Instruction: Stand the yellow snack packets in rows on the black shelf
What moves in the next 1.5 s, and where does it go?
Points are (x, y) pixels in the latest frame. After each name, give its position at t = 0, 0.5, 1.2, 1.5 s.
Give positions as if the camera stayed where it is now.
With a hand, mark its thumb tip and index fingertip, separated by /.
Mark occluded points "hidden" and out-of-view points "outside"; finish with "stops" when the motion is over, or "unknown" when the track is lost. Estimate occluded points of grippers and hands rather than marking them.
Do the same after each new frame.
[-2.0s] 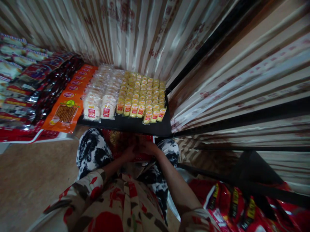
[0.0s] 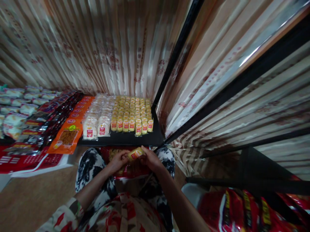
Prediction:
yellow snack packet: (136, 154) (133, 143) (131, 131) (132, 130)
left hand: (130, 158)/(131, 154) (131, 151)/(131, 147) (129, 136)/(128, 133) (129, 134)/(129, 132)
right hand: (141, 146)/(140, 150) (134, 145)/(134, 142) (135, 137)/(134, 133) (137, 137)/(133, 133)

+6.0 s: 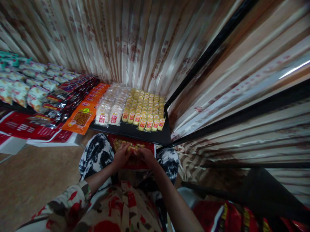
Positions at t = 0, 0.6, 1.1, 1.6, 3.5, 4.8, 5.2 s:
yellow snack packet: (133, 149) (135, 132) (135, 123) stops
left hand: (129, 152)/(131, 144) (134, 138)/(132, 136) (133, 128)/(132, 128) (135, 127)/(133, 126) unknown
right hand: (138, 151)/(137, 152) (137, 135)/(138, 132) (140, 132)/(137, 127) (146, 132)/(145, 124) unknown

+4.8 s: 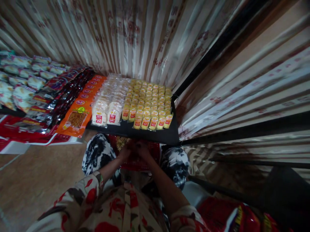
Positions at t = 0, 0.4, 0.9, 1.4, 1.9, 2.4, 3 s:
yellow snack packet: hidden (132, 147) (134, 151) (130, 133) (130, 122) stops
right hand: (138, 148)/(135, 146) (140, 149)/(137, 149) (140, 145)/(135, 142) (138, 138)/(135, 131) (134, 136)/(129, 128) (142, 133)/(138, 123) (140, 134)/(137, 123)

